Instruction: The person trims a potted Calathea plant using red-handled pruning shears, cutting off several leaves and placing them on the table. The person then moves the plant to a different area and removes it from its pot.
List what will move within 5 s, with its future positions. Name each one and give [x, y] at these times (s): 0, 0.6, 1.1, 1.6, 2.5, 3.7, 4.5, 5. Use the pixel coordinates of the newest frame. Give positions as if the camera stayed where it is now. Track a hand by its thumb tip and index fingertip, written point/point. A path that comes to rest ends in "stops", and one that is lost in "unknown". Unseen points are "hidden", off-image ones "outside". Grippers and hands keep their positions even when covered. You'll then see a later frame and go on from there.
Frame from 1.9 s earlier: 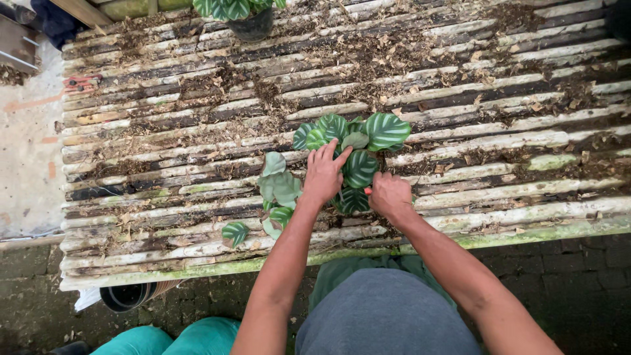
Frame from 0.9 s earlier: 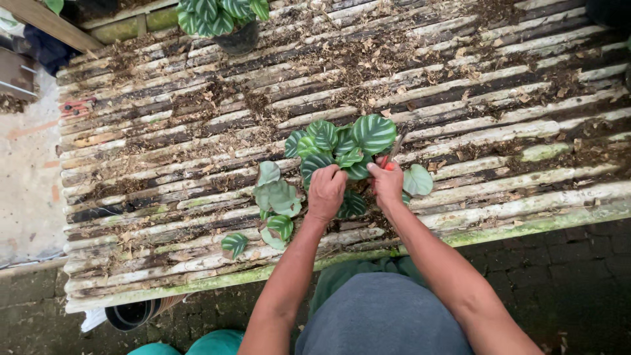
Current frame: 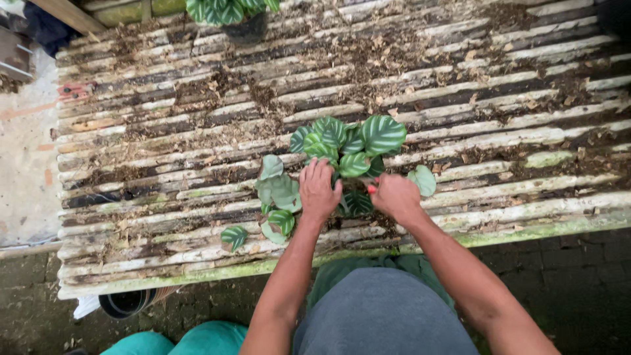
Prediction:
red-handled pruning shears: [371, 187] [369, 176] [363, 175] [376, 180] [398, 190] [376, 180] [384, 170] [364, 153]
left hand: [339, 180]/[330, 167] [337, 184]/[338, 172] [331, 181]/[332, 170] [336, 182]/[334, 178] [330, 168]/[323, 168] [310, 160]/[304, 159] [332, 156]/[313, 152] [369, 162]/[333, 140]
right hand: [372, 190]/[382, 184] [373, 180]/[384, 172] [366, 177]/[375, 163] [377, 181]/[386, 181] [384, 189]/[389, 186] [368, 182]/[375, 170] [373, 179]/[376, 168] [367, 163]/[371, 152]

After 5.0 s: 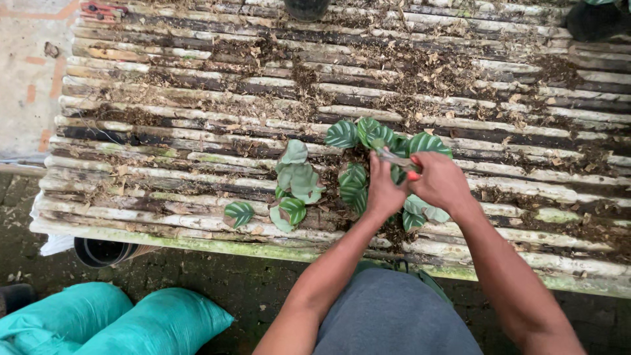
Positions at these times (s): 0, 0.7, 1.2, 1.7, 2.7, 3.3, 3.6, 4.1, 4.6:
red-handled pruning shears: [409, 168] hidden hidden [405, 141] [432, 216] [457, 216] [440, 193] [457, 193] [433, 219]
potted Calathea with broad striped leaves: [377, 166] [377, 166] [377, 166] [377, 166] [380, 171] [377, 185] [371, 208] [378, 199] [374, 189]
left hand: [411, 178]/[380, 146] [413, 195]/[396, 162] [413, 193]/[394, 157] [347, 179]/[316, 162] [331, 164]/[334, 158] [333, 196]/[335, 174] [329, 201]/[333, 181] [334, 203]/[338, 181] [332, 182]/[341, 170]
right hand: [411, 179]/[416, 169] [381, 151]/[381, 140] [376, 151]/[377, 140] [408, 143]/[410, 125] [419, 218]/[426, 208] [444, 216]/[442, 209] [425, 203]/[421, 192] [436, 202]/[439, 189] [423, 229]/[425, 217]

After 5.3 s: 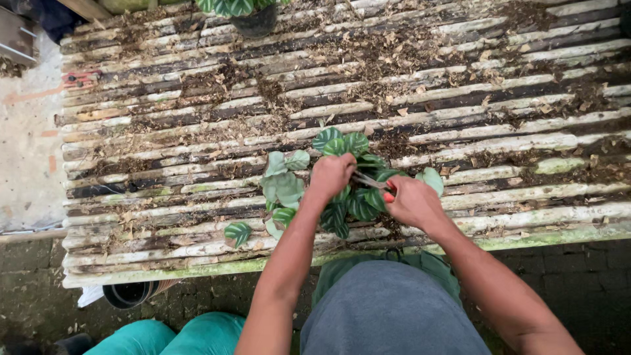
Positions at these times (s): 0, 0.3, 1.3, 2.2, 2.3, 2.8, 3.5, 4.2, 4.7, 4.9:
red-handled pruning shears: [384, 191] [380, 188] [369, 179] [417, 191] [428, 191] [442, 191] [432, 198] [436, 209] [443, 208] [433, 214]
left hand: [355, 166]/[352, 165] [349, 162]/[346, 158] [348, 160]/[346, 157] [357, 162]/[352, 134] [361, 174]/[367, 147] [332, 157]/[317, 143] [324, 157]/[313, 148] [361, 175]/[373, 162] [327, 167]/[327, 169] [304, 201]/[302, 196]
right hand: [388, 196]/[393, 192] [384, 194]/[395, 189] [375, 182]/[385, 180] [405, 200]/[407, 190] [415, 203]/[417, 193] [426, 201]/[431, 189] [413, 202]/[417, 192] [419, 210]/[422, 204] [427, 208]/[432, 205] [420, 213]/[424, 213]

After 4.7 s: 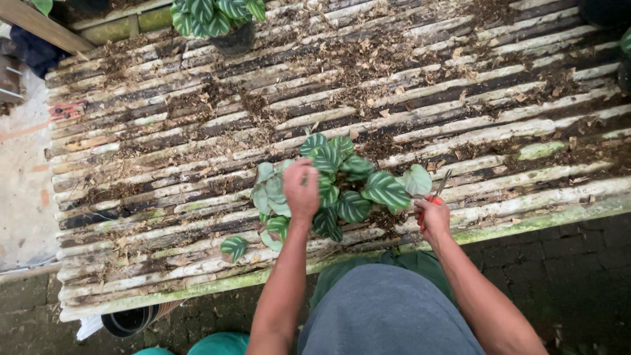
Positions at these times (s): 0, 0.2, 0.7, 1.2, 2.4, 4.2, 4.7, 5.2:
red-handled pruning shears: [433, 200] [424, 207] [398, 209] [427, 221] outside hidden hidden hidden
potted Calathea with broad striped leaves: [346, 183] [346, 183] [340, 181] [353, 177] [565, 3] outside stops
left hand: [313, 170]/[313, 172] [294, 205]/[292, 202] [359, 219]/[362, 216] [344, 219]/[342, 209] [539, 46]/[528, 36] [557, 24]/[545, 21] [553, 26]/[542, 27] [590, 62]/[583, 71]
right hand: [417, 202]/[422, 198] [411, 207]/[415, 207] [390, 216]/[403, 214] [418, 227]/[426, 222] [615, 229]/[618, 231] unknown

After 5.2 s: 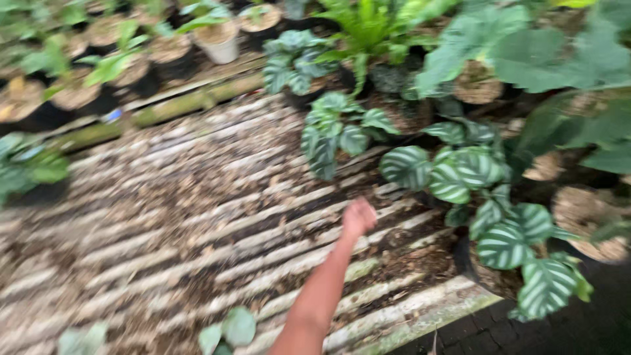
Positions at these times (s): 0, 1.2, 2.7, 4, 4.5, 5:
red-handled pruning shears: hidden [151, 334] [194, 320] outside outside outside
bushy potted Calathea: [28, 170] [28, 170] [62, 302] outside stops
left hand: [363, 198]/[360, 206] [121, 341]/[135, 336] [50, 345]/[51, 329] outside outside outside
right hand: [422, 337]/[426, 331] [135, 354]/[149, 339] [180, 331]/[190, 312] outside outside outside

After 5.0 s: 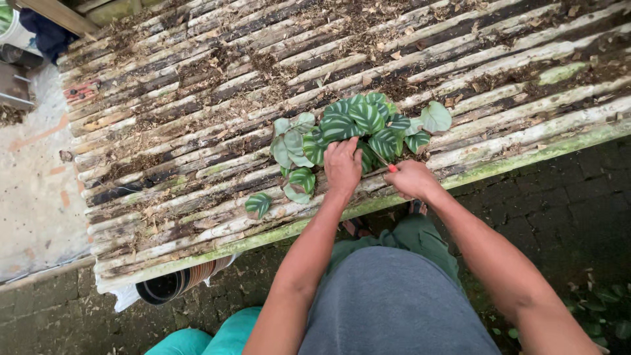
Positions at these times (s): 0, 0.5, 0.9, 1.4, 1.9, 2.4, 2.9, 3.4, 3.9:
red-handled pruning shears: [389, 167] [386, 154] [385, 150] [387, 151] [385, 170] [376, 161] [379, 136] [420, 154] [402, 167]
small dark striped leaf: [366, 159] [366, 159] [369, 163] [372, 163] [335, 199] [281, 196] stops
left hand: [360, 152]/[357, 137] [353, 150]/[358, 134] [355, 153]/[357, 133] [361, 154]/[359, 133] [330, 183]/[334, 180] [328, 159]/[326, 141] [358, 181]/[356, 167] [305, 153]/[300, 145] [318, 163]/[319, 150]
right hand: [389, 178]/[398, 188] [384, 166]/[391, 173] [386, 165]/[393, 168] [387, 165]/[397, 169] [388, 181]/[397, 187] [380, 167]/[387, 154] [363, 144]/[372, 147] [401, 151]/[411, 149] [381, 168]/[383, 164]

